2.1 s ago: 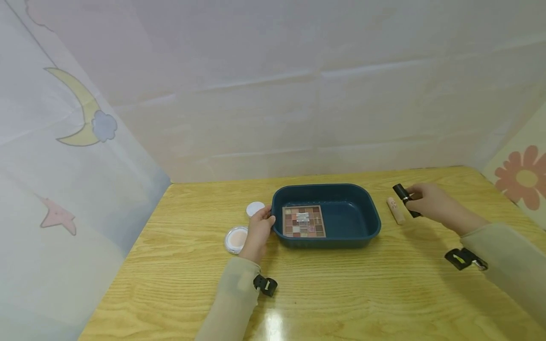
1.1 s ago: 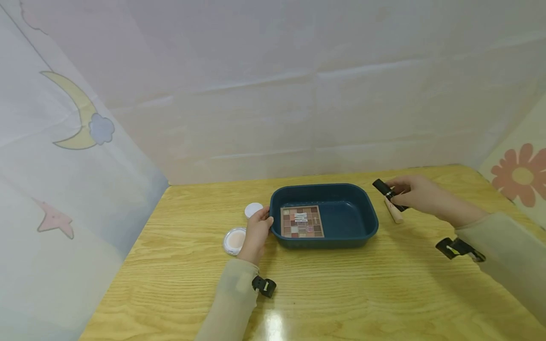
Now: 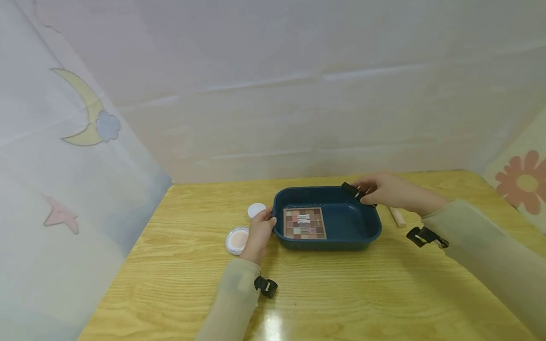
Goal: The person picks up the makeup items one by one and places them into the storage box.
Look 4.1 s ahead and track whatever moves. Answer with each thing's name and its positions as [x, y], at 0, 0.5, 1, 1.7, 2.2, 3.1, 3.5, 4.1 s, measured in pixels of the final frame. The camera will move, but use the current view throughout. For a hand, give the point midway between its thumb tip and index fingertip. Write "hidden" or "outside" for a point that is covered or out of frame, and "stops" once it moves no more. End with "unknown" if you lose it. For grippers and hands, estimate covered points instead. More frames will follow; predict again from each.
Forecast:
black lipstick tube: [357, 194] [337, 189] [325, 190] [311, 193] [307, 198] [302, 205] stops
right hand: [362, 193] [342, 190] [330, 192] [315, 195] [312, 197] [308, 206] stops

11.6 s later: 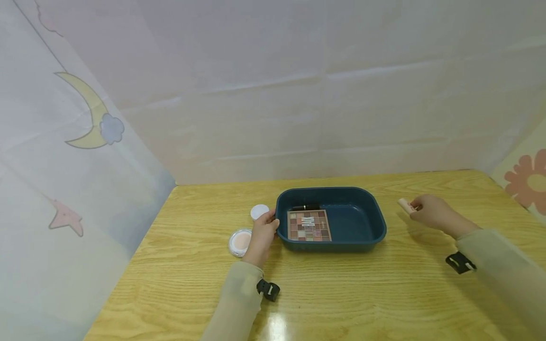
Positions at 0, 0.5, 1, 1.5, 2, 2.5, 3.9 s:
pale pink cosmetic tube: hidden hidden [408, 204] [400, 200] [393, 197] [386, 193] [362, 189]

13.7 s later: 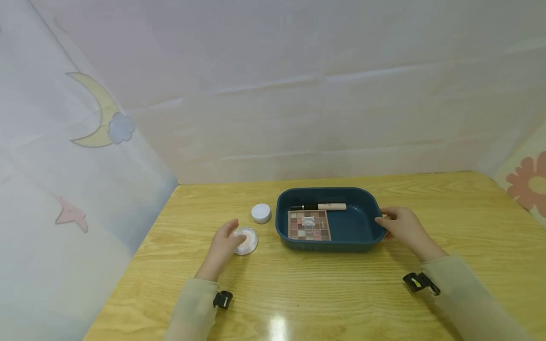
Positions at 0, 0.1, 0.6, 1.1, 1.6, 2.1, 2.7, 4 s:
left hand: [245, 229] [246, 229] [249, 235] [254, 238] [254, 241] stops

